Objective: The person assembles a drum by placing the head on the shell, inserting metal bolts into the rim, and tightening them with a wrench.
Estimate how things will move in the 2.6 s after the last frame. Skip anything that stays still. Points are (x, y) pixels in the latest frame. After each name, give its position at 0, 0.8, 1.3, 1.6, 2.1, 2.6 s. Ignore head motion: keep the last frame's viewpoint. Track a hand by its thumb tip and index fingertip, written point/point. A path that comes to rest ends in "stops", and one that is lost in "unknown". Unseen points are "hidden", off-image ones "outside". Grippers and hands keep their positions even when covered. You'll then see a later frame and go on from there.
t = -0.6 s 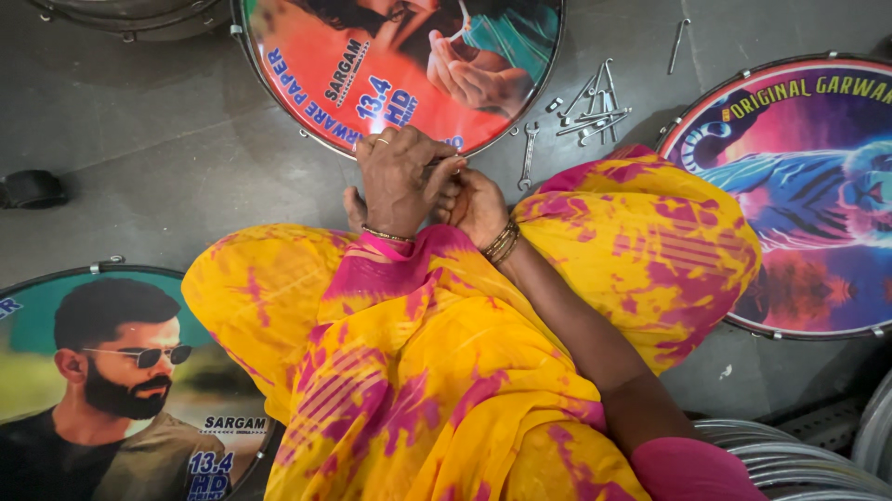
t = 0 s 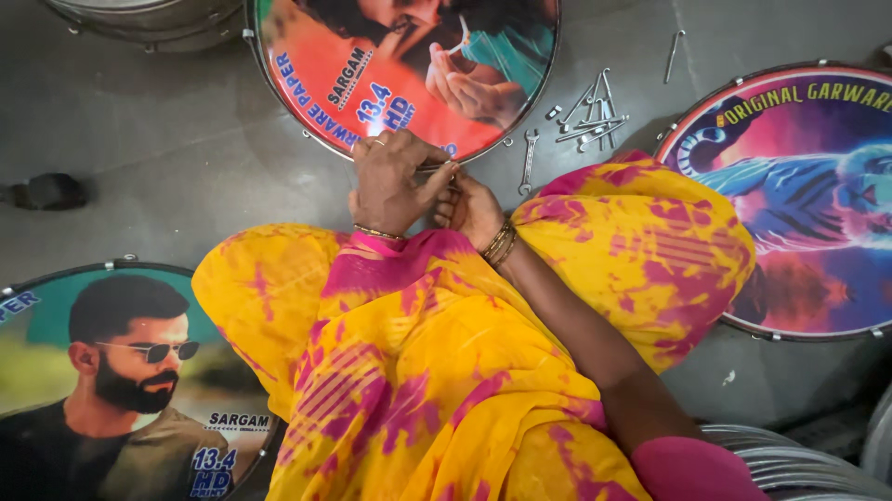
drum with orange bearded-man portrait head: (404, 56) (442, 20) (460, 1) outside (455, 8) (454, 11)
left hand: (452, 169)/(441, 161) (404, 127)/(400, 108) (577, 110)/(575, 52) (521, 143)/(531, 99) (531, 154)/(528, 99) (518, 148)/(528, 108)
right hand: (461, 169)/(445, 179) (663, 15)/(661, 18) (629, 68)/(640, 59) (609, 73)/(616, 74) (575, 110)/(580, 109) (584, 77)/(591, 73)

